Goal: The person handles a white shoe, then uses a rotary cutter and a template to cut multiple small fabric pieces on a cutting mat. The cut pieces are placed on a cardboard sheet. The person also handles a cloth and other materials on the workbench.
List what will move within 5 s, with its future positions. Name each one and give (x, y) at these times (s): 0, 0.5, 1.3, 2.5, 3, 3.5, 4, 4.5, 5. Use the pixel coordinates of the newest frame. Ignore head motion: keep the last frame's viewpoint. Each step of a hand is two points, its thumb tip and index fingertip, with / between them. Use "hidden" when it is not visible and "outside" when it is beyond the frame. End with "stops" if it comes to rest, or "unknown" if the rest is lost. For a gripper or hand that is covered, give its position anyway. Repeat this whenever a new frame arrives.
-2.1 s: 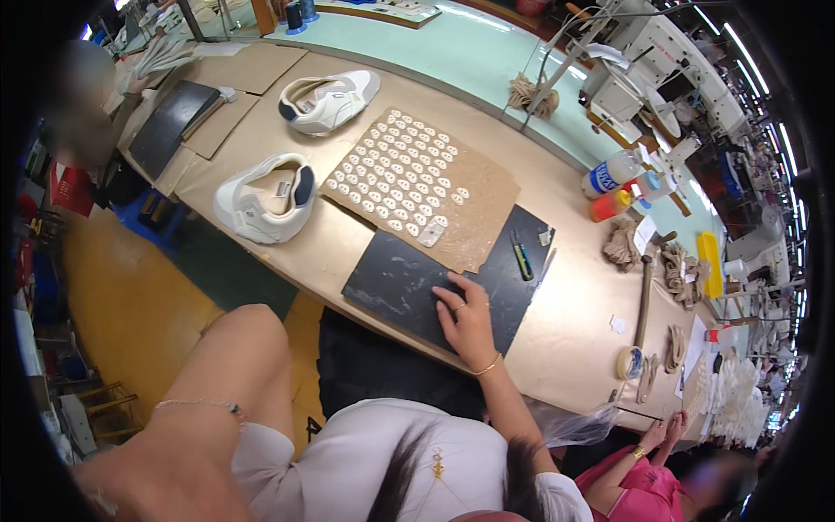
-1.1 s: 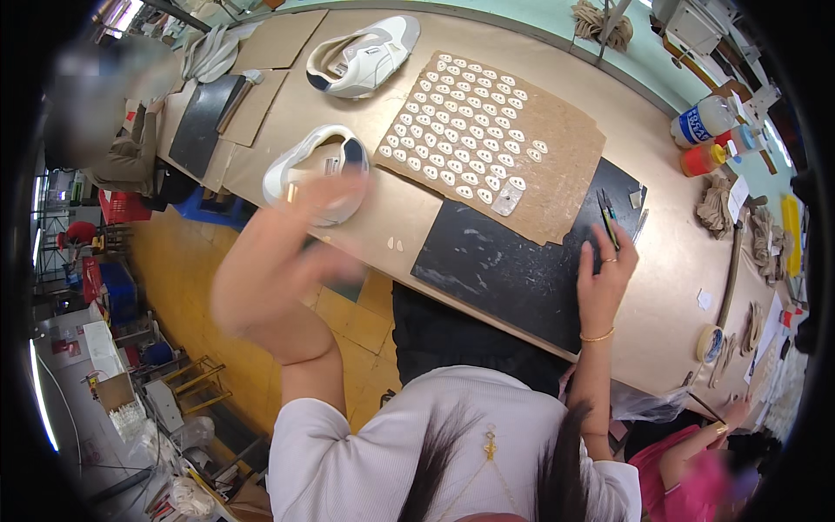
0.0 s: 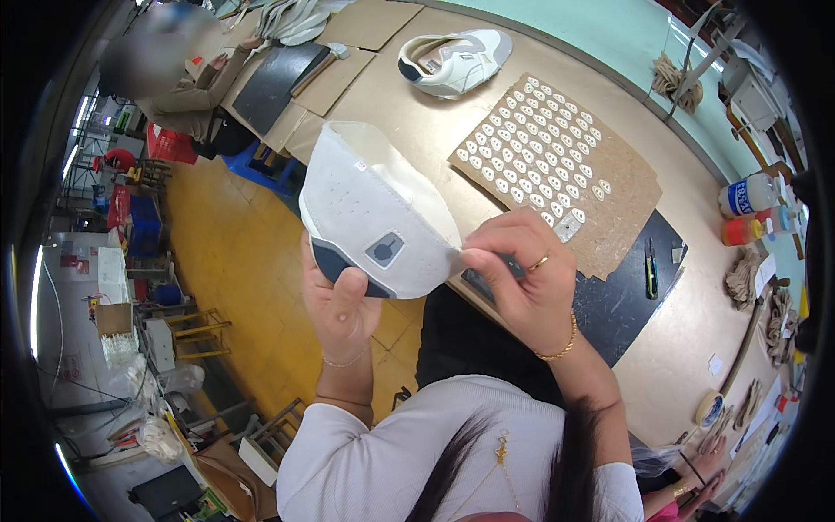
white shoe upper with navy heel: (376, 215) (356, 214) (333, 256) (320, 218) (274, 211) (298, 225) (331, 213) (318, 234) (328, 226)
left hand: (350, 274)/(332, 207) (330, 267)/(317, 214) (298, 287)/(297, 245) (208, 296)/(234, 271) (183, 314)/(182, 277) (196, 336)/(208, 307) (233, 306)/(262, 256) (278, 297)/(282, 242) (269, 227)/(292, 202)
right hand: (456, 264)/(475, 248) (433, 268)/(453, 235) (509, 236)/(516, 238) (376, 325)/(379, 324) (398, 368)/(398, 347) (424, 329)/(421, 302) (349, 361)/(345, 341) (390, 320)/(400, 310) (479, 293)/(481, 298)

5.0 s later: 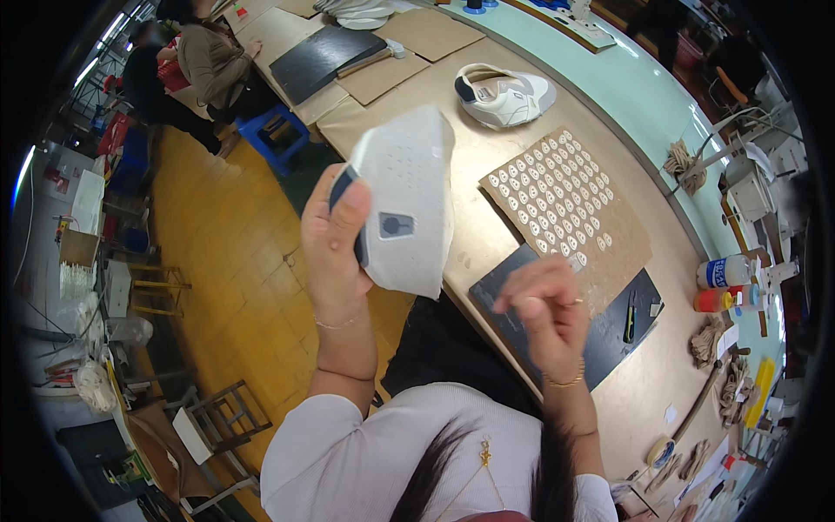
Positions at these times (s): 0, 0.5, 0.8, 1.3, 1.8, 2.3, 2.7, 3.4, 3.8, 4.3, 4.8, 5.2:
white shoe upper with navy heel: (402, 202) (426, 145) (397, 133) (338, 155) (321, 169) (362, 154) (389, 195) (394, 178) (410, 111) (414, 117) stops
green and black thread snips: (630, 317) (630, 317) (649, 304) (567, 284) (551, 270) (549, 283) (516, 241) (561, 282) (620, 356) (664, 319) (671, 307) (670, 306)
left hand: (354, 182)/(371, 168) (378, 253)/(377, 177) (405, 279)/(410, 282) (394, 305)/(443, 308) (402, 312)/(444, 313) (395, 272)/(414, 274) (423, 240)/(373, 178) (443, 246)/(420, 189) (404, 143)/(394, 131) (502, 140)/(503, 101) (659, 159)/(671, 140) (662, 166)/(669, 142)
right hand: (524, 295)/(520, 302) (632, 316)/(640, 319) (636, 311)/(643, 310) (525, 306)/(536, 276) (516, 293)/(528, 266) (529, 304)/(534, 268) (494, 264)/(510, 225) (521, 287)/(543, 252) (603, 349)/(622, 335) (651, 322)/(670, 310) (669, 311)/(675, 305) (665, 306)/(662, 303)

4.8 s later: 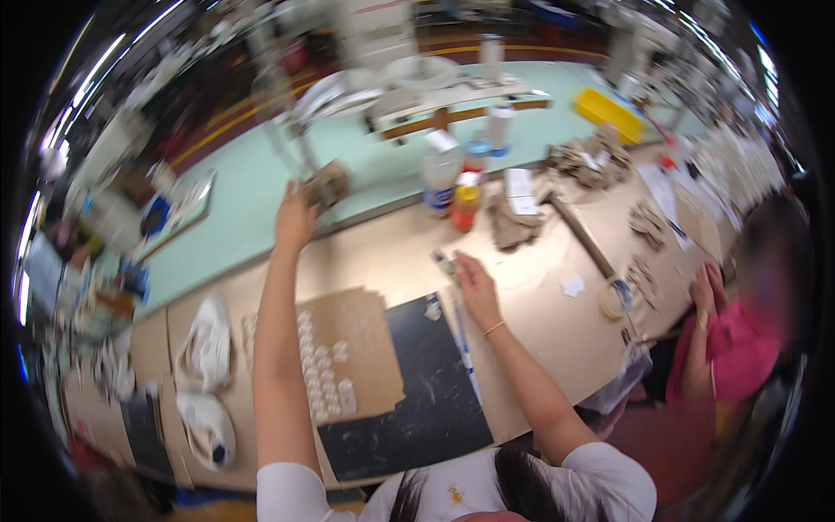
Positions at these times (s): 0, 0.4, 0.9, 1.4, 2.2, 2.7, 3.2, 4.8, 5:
white shoe upper with navy heel: (206, 429) (206, 429) (206, 429) (206, 429) (204, 429) (149, 401) (205, 346) (143, 416) (150, 443)
white shoe upper with navy heel: (206, 343) (206, 343) (206, 343) (206, 343) (206, 343) (206, 343) (206, 343) (207, 475) (222, 489)
bundle of beige fabric pieces: (325, 185) (318, 194) (214, 261) (398, 421) (462, 405) (454, 411) (454, 408) (378, 475) (378, 475)
left hand: (304, 211)/(291, 186) (316, 202)/(299, 179) (208, 274)/(223, 242) (394, 429)/(378, 381) (239, 446)/(218, 447) (176, 428)/(160, 423) (198, 397)/(192, 376) outside outside
right hand: (451, 267)/(450, 252) (443, 271)/(441, 271) (435, 264)/(438, 261) (420, 423)/(401, 369) (461, 365)/(443, 371) (451, 375)/(439, 377) (454, 374)/(442, 374) (357, 475)/(338, 463) outside

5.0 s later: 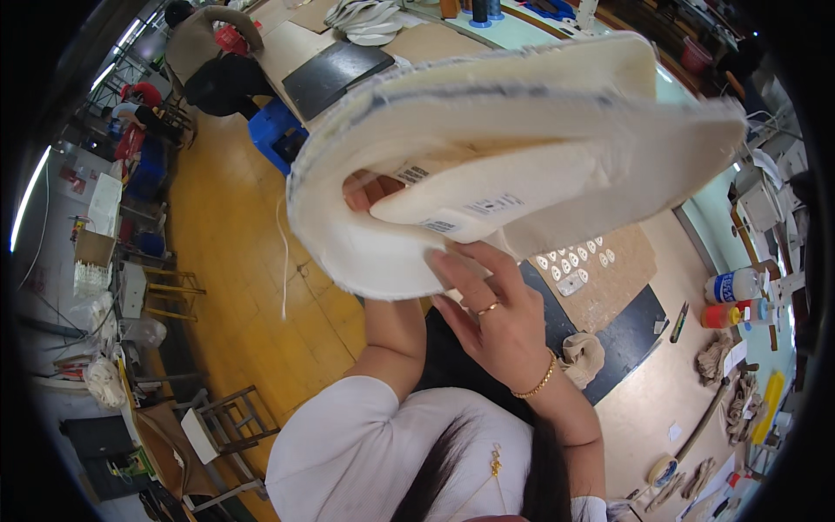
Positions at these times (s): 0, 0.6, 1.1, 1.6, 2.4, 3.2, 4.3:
white shoe upper with navy heel: (483, 72) (518, 12) (419, 181) (471, 152) (523, 168) (432, 118) (412, 109)
white shoe upper with navy heel: (502, 189) (532, 158) (551, 132) (548, 150) (583, 165) (499, 148) (459, 129)
left hand: (319, 158)/(355, 166) (348, 155)/(391, 156) (367, 168)/(422, 160) (429, 178)/(439, 151) (518, 207)/(497, 172) (340, 96)/(374, 77) (396, 111)/(395, 84)
right hand: (453, 298)/(445, 259) (446, 284)/(413, 258) (449, 263)/(467, 222) (561, 181)/(532, 168) (587, 158)/(561, 127) (461, 176)/(519, 110) (573, 213)/(581, 191)

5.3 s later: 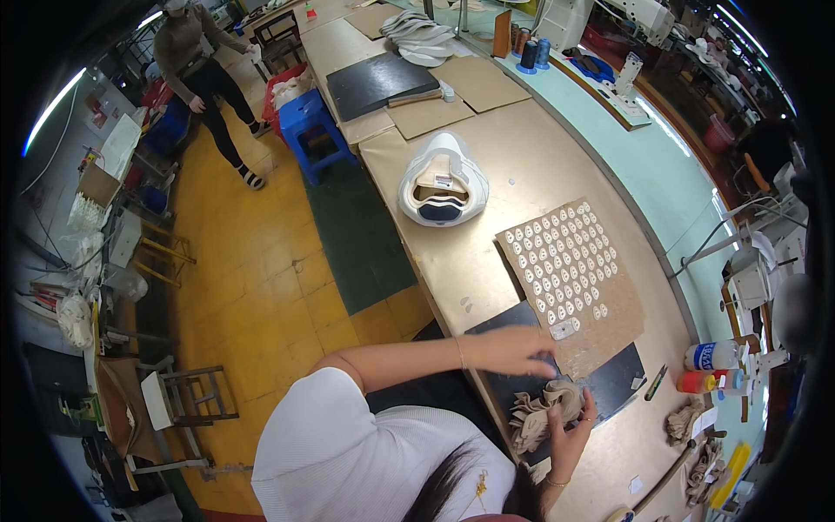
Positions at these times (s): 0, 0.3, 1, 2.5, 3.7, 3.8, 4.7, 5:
bundle of beige fabric pieces: (545, 412) (552, 415) (567, 405) (586, 434) (558, 426) (558, 421) (566, 410) (572, 415)
thin rubber band: hidden hidden hidden hidden (549, 429) (550, 423) (569, 420) (575, 419)
left hand: (548, 375)/(549, 356) (553, 427)/(559, 386) (565, 416)/(571, 393) (568, 385)/(574, 369) (557, 424)/(566, 410) (560, 418)/(567, 411) (569, 425)/(562, 395) (570, 429)/(570, 399)
right hand: (552, 410)/(582, 391) (560, 413)/(587, 395) (584, 413)/(590, 396) (587, 406)/(584, 403) (595, 420)/(601, 421) (601, 422)/(604, 425) (569, 428)/(575, 422) (577, 430)/(581, 431)

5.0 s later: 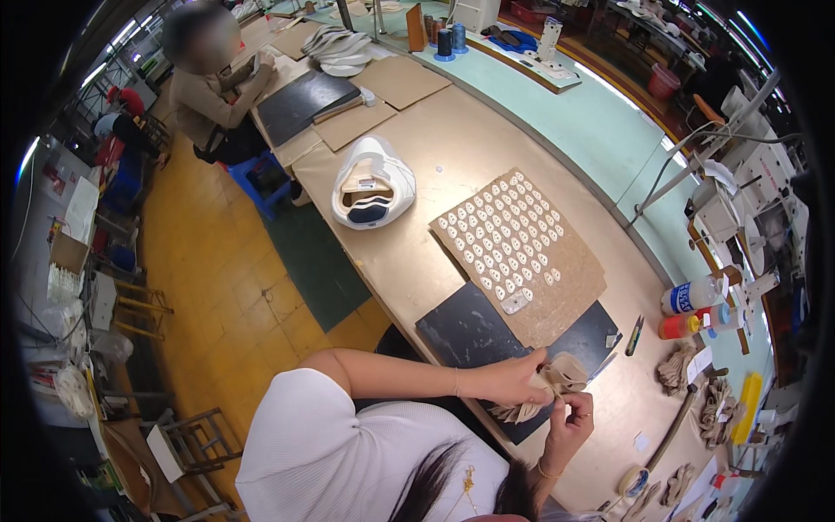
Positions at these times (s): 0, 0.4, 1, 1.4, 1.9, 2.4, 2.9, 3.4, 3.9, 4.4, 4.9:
bundle of beige fabric pieces: (545, 386) (539, 422) (520, 400) (488, 388) (495, 377) (489, 386) (495, 410) (535, 416) (575, 432) (624, 388) (623, 386)
thin rubber band: (553, 389) (582, 429) (599, 394) (620, 350) (640, 292) stops
left hand: (547, 401)/(541, 370) (537, 432)/(546, 413) (525, 392)/(537, 394) (498, 382)/(496, 388) (501, 372)/(503, 377) (505, 368)/(509, 378) (512, 383)/(509, 413) (538, 374)/(552, 402) (534, 375)/(542, 405) (522, 392)/(524, 406) (508, 385)/(526, 373)
right hand: (555, 400)/(560, 400) (584, 426)/(583, 429) (606, 395)/(607, 396) (582, 411)/(582, 411) (599, 363)/(637, 331) (481, 421)/(509, 371) (520, 428)/(532, 402) (555, 427)/(546, 410) (585, 442)/(584, 427) (641, 390)/(634, 393) (635, 387)/(645, 376)

